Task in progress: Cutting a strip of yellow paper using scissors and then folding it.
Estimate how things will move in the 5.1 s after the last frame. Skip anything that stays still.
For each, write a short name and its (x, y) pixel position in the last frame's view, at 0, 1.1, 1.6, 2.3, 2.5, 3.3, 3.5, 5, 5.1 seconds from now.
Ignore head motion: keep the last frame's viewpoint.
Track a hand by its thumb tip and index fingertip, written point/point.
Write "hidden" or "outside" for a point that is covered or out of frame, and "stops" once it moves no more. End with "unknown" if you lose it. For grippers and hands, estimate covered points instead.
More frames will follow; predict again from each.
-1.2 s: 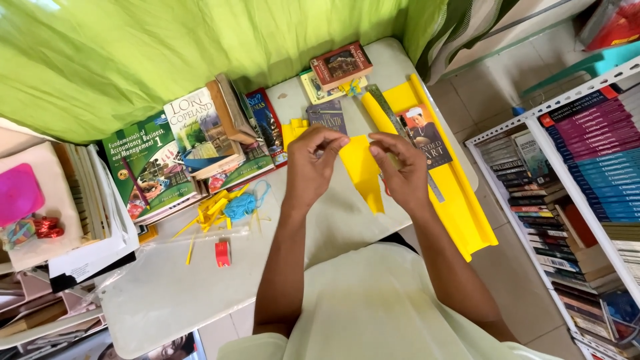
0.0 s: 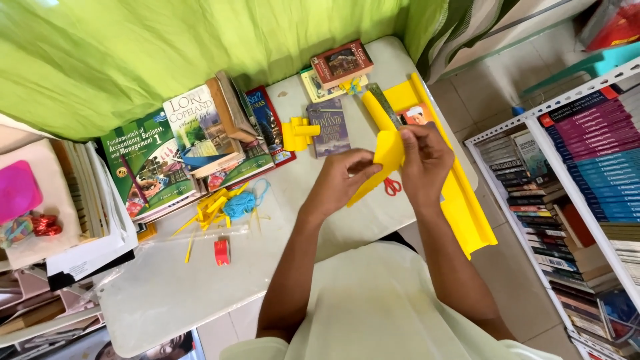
yellow paper strip: (384, 160) (360, 188) (367, 185) (363, 193) (363, 193) (356, 182) (361, 185) stops
left hand: (379, 169)/(378, 164) (354, 153)/(363, 147) (346, 146)/(352, 127) (332, 135)/(340, 136) (322, 133)/(330, 133) (325, 134)/(329, 136) (329, 137)/(330, 137) (331, 138)/(332, 128) (334, 136)/(324, 115)
right hand: (403, 133)/(401, 132) (385, 153)/(374, 143) (370, 159)/(365, 155) (356, 170)/(349, 160) (355, 173)/(349, 159) (353, 172)/(353, 165) (354, 170)/(352, 177) (360, 172)/(371, 187) (361, 172)/(374, 187)

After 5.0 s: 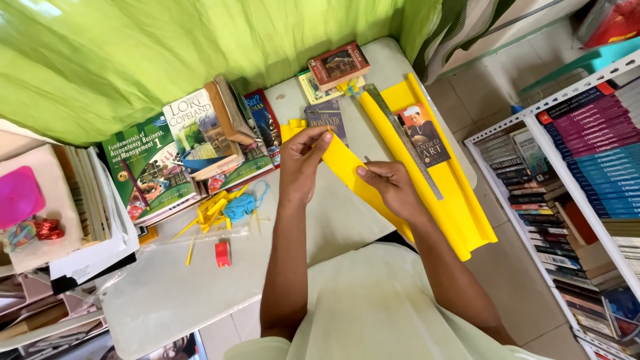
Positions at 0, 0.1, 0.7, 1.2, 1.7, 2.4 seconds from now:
yellow paper strip: (360, 184) (360, 184) (357, 185) (368, 179) (365, 180) (375, 185)
left hand: (329, 137)/(330, 128) (331, 135)/(322, 114) (324, 133)/(328, 138) (354, 156)/(353, 147) (332, 134)/(334, 135) (355, 159)/(358, 146)
right hand: (359, 170)/(370, 185) (360, 171)/(373, 185) (354, 172)/(359, 181) (366, 159)/(358, 166) (364, 163)/(364, 176) (374, 154)/(365, 155)

